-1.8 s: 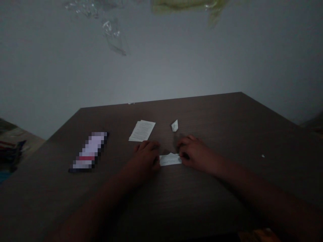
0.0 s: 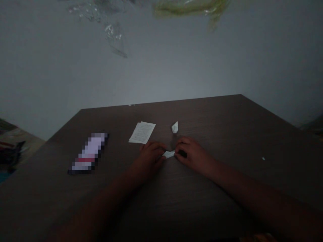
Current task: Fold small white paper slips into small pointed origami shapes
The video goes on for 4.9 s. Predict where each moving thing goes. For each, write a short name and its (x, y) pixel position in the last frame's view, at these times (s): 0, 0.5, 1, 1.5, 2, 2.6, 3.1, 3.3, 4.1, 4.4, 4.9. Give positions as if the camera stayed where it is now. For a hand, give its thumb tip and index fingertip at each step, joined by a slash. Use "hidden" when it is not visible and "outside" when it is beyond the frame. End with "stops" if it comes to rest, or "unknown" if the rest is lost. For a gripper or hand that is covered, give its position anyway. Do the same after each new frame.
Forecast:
left hand: (162, 157)/(166, 158) (162, 157)/(165, 158) (162, 157)/(166, 158) (158, 154)/(162, 153) (159, 154)/(161, 152) (160, 154)/(162, 154) (160, 155)/(163, 157) (160, 155)/(164, 158) (159, 154)/(159, 157) (158, 155)/(160, 156) (160, 161)/(169, 156)

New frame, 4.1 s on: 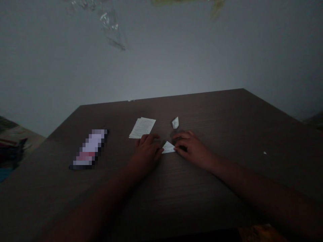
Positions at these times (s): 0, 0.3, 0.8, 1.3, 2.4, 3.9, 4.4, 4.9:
small white folded paper slip: (168, 148) (168, 148) (170, 151) (172, 155) (172, 156) (172, 156) stops
left hand: (159, 150)/(160, 153) (158, 151)/(160, 152) (161, 157)/(170, 152) (165, 158)/(171, 155) (162, 163)/(172, 157) (168, 162)/(173, 155) (167, 163)/(174, 157) (170, 162)/(174, 157)
right hand: (175, 148)/(173, 150) (175, 149)/(172, 148) (177, 151)/(173, 151) (179, 154)/(179, 155) (172, 164)/(173, 152) (175, 153)/(172, 147) (176, 153)/(174, 151) (176, 152)/(175, 153)

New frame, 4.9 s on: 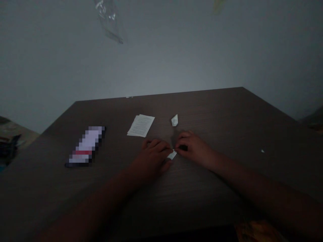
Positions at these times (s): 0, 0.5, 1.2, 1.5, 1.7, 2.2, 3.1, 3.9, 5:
small white folded paper slip: (172, 155) (173, 154) (171, 150) (172, 151) (171, 151) (171, 151) (174, 150) (168, 149) (168, 149)
left hand: (169, 159)/(172, 154) (171, 160)/(172, 154) (164, 155)/(172, 151) (164, 157)/(174, 152) (163, 158)/(174, 153) (162, 158)/(173, 153) (167, 157)/(172, 160) (159, 153)/(167, 150) (165, 153)/(169, 152)
right hand: (175, 149)/(174, 150) (180, 154)/(179, 157) (178, 159)/(176, 164) (175, 154)/(172, 158) (174, 154)/(171, 157) (175, 157)/(172, 155) (179, 142)/(172, 140) (174, 149)/(174, 149) (172, 148)/(172, 151)

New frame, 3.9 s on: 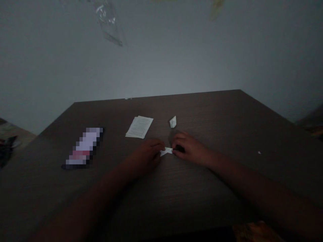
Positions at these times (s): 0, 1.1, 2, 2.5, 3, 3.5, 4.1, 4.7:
left hand: (157, 154)/(165, 152) (164, 154)/(168, 154) (164, 156)/(170, 155) (165, 160)/(172, 155) (165, 161)/(171, 158) (167, 161)/(172, 157) (167, 160)/(171, 157) (166, 156)/(171, 149)

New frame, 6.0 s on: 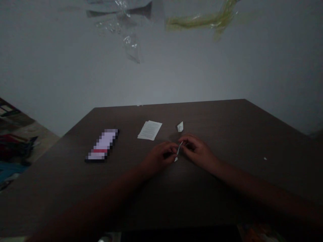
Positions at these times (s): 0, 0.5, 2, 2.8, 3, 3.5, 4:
small white folded paper slip: (178, 151) (177, 155) (177, 156) (179, 160) (178, 160) stops
left hand: (174, 156)/(179, 151) (174, 156)/(176, 154) (173, 160)/(173, 153) (174, 163)/(176, 156) (172, 161)/(176, 152) (172, 159)/(177, 152) (168, 160)/(177, 157)
right hand: (180, 147)/(177, 144) (176, 153)/(173, 145) (178, 154)/(175, 150) (177, 157)/(175, 152) (176, 156)/(175, 152) (177, 157)/(177, 156) (178, 156)/(177, 157)

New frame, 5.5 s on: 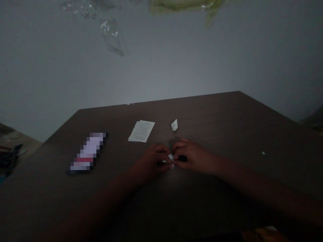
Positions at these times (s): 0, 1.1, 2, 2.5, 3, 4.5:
left hand: (170, 165)/(171, 166) (160, 163)/(168, 159) (164, 165)/(169, 162) (163, 165)/(168, 160) (165, 158)/(167, 158) (162, 157)/(165, 158)
right hand: (174, 163)/(174, 164) (172, 164)/(174, 157) (174, 167)/(169, 161) (172, 161)/(172, 161) (172, 156)/(171, 159) (172, 154)/(173, 156)

